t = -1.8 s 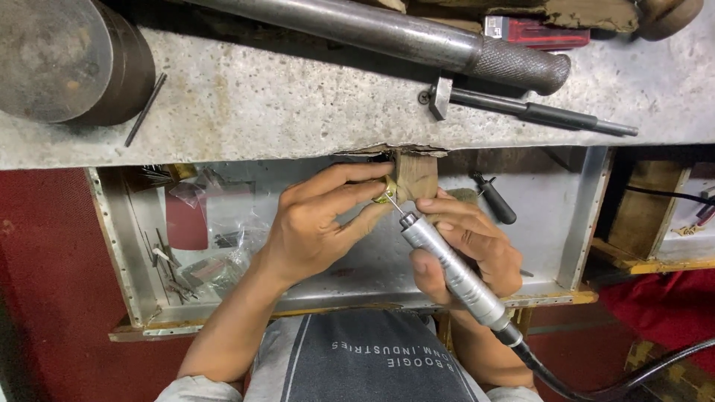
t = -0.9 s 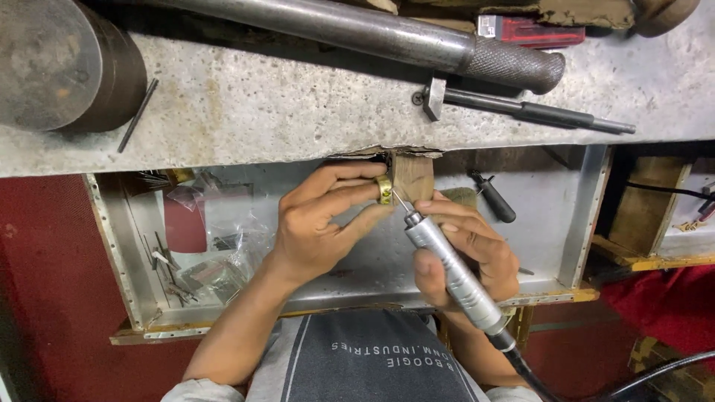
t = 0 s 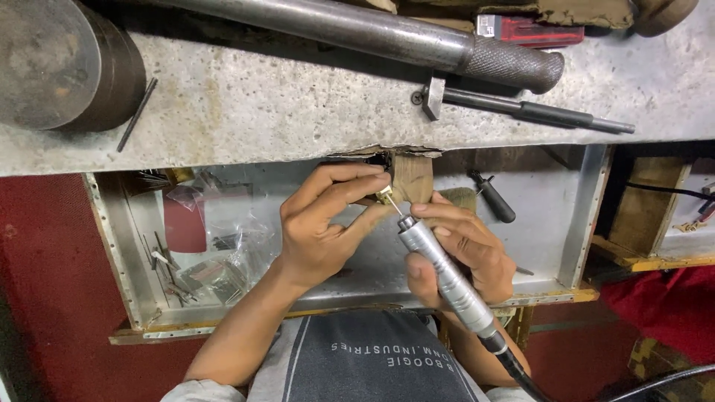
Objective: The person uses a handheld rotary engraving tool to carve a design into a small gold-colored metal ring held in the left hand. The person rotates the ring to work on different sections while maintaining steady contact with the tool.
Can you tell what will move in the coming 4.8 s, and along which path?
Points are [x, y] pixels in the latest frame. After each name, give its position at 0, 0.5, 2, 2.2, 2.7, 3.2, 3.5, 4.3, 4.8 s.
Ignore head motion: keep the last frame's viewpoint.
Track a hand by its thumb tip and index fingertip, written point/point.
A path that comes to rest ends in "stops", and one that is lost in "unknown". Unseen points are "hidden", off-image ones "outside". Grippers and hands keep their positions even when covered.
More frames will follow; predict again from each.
gold ring: [384, 194] [384, 197] [383, 197] [383, 197] [380, 196] [371, 196] [373, 198] [414, 291] [421, 295]
silver rotary engraving tool: [447, 277] [447, 278] [442, 278] [443, 277] [443, 278] [439, 279] [434, 280] [502, 318] [519, 328]
left hand: [393, 200]/[387, 172] [394, 201]/[380, 176] [391, 199]/[377, 179] [390, 200]/[377, 178] [392, 201]/[374, 180] [385, 193]/[372, 183] [383, 191]/[373, 184] [403, 306]/[400, 262] [405, 298]/[406, 272]
right hand: [404, 260]/[429, 234] [405, 264]/[425, 237] [400, 267]/[420, 238] [402, 265]/[423, 234] [403, 262]/[425, 237] [400, 263]/[428, 240] [395, 263]/[423, 237] [435, 299]/[490, 294] [441, 307]/[510, 303]

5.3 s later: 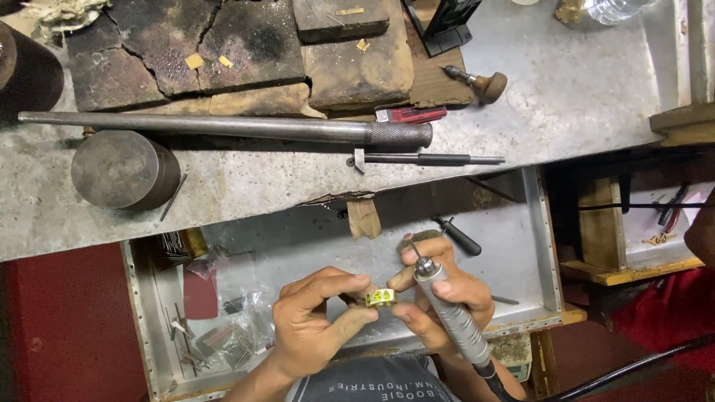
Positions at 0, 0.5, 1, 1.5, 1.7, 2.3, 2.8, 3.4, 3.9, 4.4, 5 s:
gold ring: [380, 297] [385, 299] [384, 300] [387, 295] [387, 289] [386, 292] [384, 287] [375, 280] [352, 226] [349, 222] [346, 223]
silver rotary engraving tool: [452, 313] [460, 314] [460, 317] [462, 314] [461, 318] [454, 323] [456, 309] [442, 311] [417, 302] [415, 290] [409, 287]
left hand: [376, 312]/[365, 280] [380, 321]/[367, 276] [375, 312]/[369, 282] [370, 295]/[369, 285] [375, 300]/[373, 275] [383, 307]/[375, 274] [386, 312]/[372, 267] [386, 306]/[367, 256] [350, 232]/[351, 212] stops
right hand: [398, 308]/[437, 289] [405, 312]/[445, 290] [409, 311]/[443, 293] [406, 308]/[448, 289] [401, 306]/[450, 295] [395, 314]/[441, 303] [407, 300]/[442, 284] [392, 292]/[423, 287] [399, 296]/[398, 258] [386, 281]/[390, 257] [375, 276]/[385, 256]

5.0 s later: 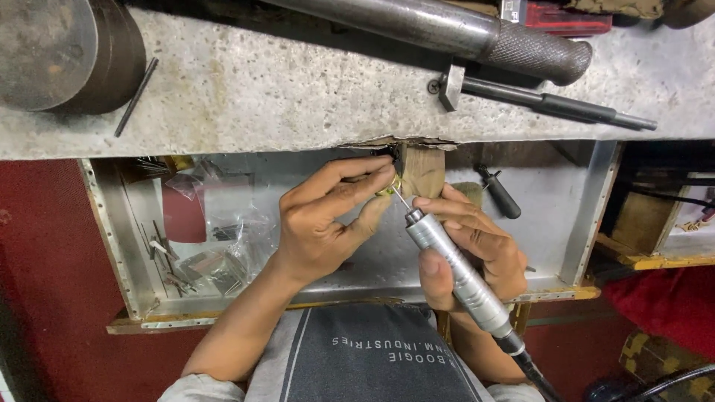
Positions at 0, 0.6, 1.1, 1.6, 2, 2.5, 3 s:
left hand: [394, 196]/[391, 169] [393, 198]/[390, 172] [392, 199]/[391, 175] [394, 200]/[389, 174] [391, 200]/[389, 177] [395, 201]/[393, 184] [393, 209]/[391, 184]

